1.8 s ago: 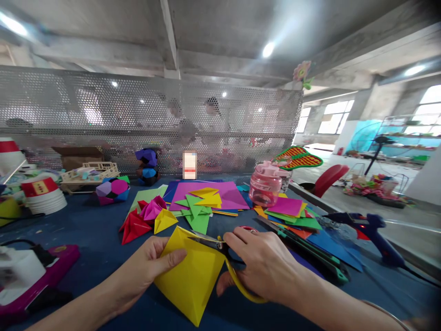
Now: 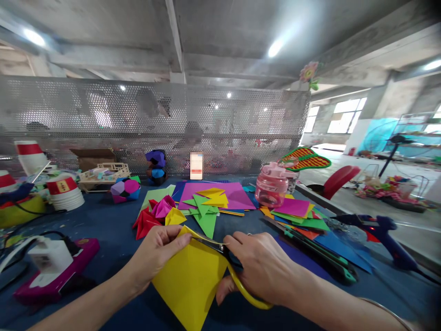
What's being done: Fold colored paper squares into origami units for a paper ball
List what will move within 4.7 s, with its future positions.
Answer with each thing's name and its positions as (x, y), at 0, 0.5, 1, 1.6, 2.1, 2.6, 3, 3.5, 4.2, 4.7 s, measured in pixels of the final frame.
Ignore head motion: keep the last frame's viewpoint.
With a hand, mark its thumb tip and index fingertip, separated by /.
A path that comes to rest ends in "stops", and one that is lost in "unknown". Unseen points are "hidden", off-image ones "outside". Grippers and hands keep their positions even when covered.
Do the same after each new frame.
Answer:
yellow paper square: (191, 278) (188, 280) (187, 281) (186, 281) (187, 282) (188, 281) (187, 282) (187, 282) (186, 283) (185, 288)
yellow-handled scissors: (229, 257) (226, 258) (224, 259) (224, 259) (225, 262) (226, 261) (224, 260) (225, 261) (221, 262) (217, 262)
left hand: (196, 236)/(195, 246) (196, 241)/(199, 243) (194, 241)/(199, 242) (194, 241)/(200, 238) (195, 243)/(199, 246) (194, 237)/(194, 251) (193, 239)/(192, 253) (192, 236)/(188, 254) (192, 241)/(197, 247) (195, 246)/(203, 245)
right hand: (227, 269)/(232, 255) (222, 270)/(229, 255) (219, 272)/(227, 253) (225, 268)/(227, 255) (219, 275)/(229, 259) (212, 276)/(230, 258) (208, 283)/(225, 255) (219, 274)/(230, 261) (215, 279)/(222, 259) (217, 276)/(219, 256)

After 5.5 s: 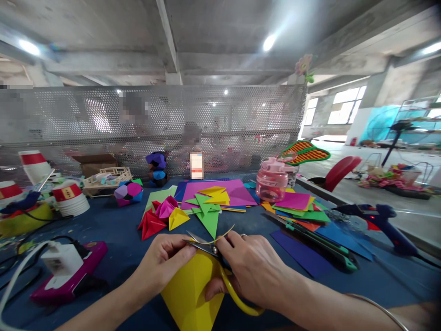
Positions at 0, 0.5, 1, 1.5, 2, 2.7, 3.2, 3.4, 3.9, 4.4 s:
yellow paper square: (193, 285) (192, 285) (192, 285) (192, 285) (195, 274) (185, 238) (175, 224) (174, 223) (170, 217) (176, 228)
yellow-handled scissors: (222, 261) (221, 261) (221, 262) (221, 262) (241, 240) (271, 224) stops
thin yellow paper strip: (216, 240) (217, 239) (217, 240) (211, 241) hidden hidden (198, 264) (196, 261) hidden hidden
left hand: (200, 249)/(209, 248) (200, 247)/(208, 251) (200, 249)/(206, 255) (199, 248)/(204, 258) (194, 234)/(197, 244) (181, 212)/(183, 210) (167, 201)/(170, 200) (166, 202)/(168, 199) (160, 199)/(163, 195) (170, 205)/(173, 203)
right hand: (224, 268)/(222, 254) (227, 265)/(223, 256) (222, 267)/(224, 258) (223, 265)/(225, 258) (227, 238)/(240, 232) (220, 262)/(221, 256) (215, 260)/(211, 262) (201, 267)/(200, 262) (195, 265)/(194, 263) outside

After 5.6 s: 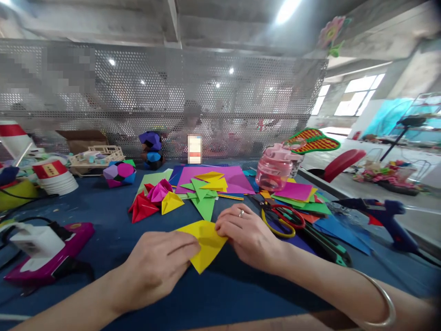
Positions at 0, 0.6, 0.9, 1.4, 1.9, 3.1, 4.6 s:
yellow paper square: (204, 244) (205, 250) (209, 250) (207, 252) (208, 252) (208, 251) (214, 250)
left hand: (187, 254)/(202, 250) (202, 265)/(207, 256) (196, 249)/(193, 253) (195, 249)/(195, 264) (196, 250)/(196, 262) (202, 272)/(212, 266) (207, 281)/(213, 265)
right hand: (228, 229)/(221, 238) (218, 264)/(224, 272) (217, 240)/(224, 250) (216, 238)/(220, 246) (216, 239)/(221, 245) (214, 238)/(219, 242) (239, 245)/(229, 226)

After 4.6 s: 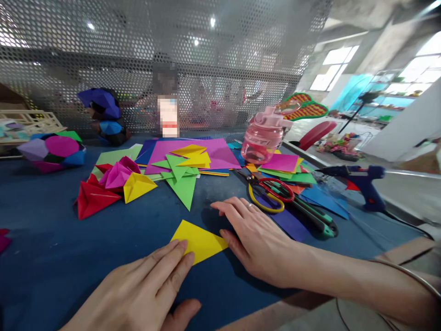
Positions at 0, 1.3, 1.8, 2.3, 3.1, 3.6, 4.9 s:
yellow paper square: (195, 243) (181, 254) (180, 254) (184, 251) (187, 208) (183, 214) (196, 195)
left hand: (186, 289)/(194, 262) outside/(163, 285) (121, 303)/(138, 287) (180, 205)/(184, 208) (179, 210)/(189, 201) (187, 226)/(181, 233) (166, 209)/(143, 231)
right hand: (226, 230)/(213, 209) (202, 236)/(184, 229) (192, 228)/(178, 220) (195, 221)/(189, 218) (202, 214)/(198, 220) (183, 234)/(197, 237) (200, 215)/(206, 213)

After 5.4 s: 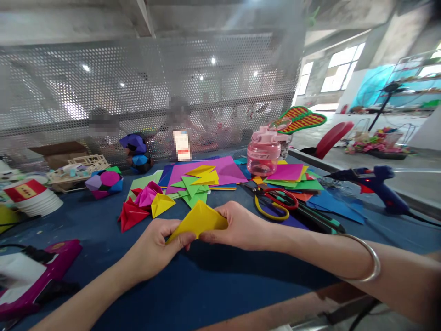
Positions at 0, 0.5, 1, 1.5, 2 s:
yellow paper square: (199, 222) (188, 203) (191, 211) (195, 229) (195, 250)
left hand: (196, 233)/(186, 252) (183, 216)/(170, 236) (188, 225)/(177, 240) (192, 231)/(192, 227) (188, 230)/(187, 217)
right hand: (202, 239)/(210, 239) (209, 210)/(216, 215) (208, 205)/(210, 199) (218, 224)/(211, 240) (218, 252)/(220, 252)

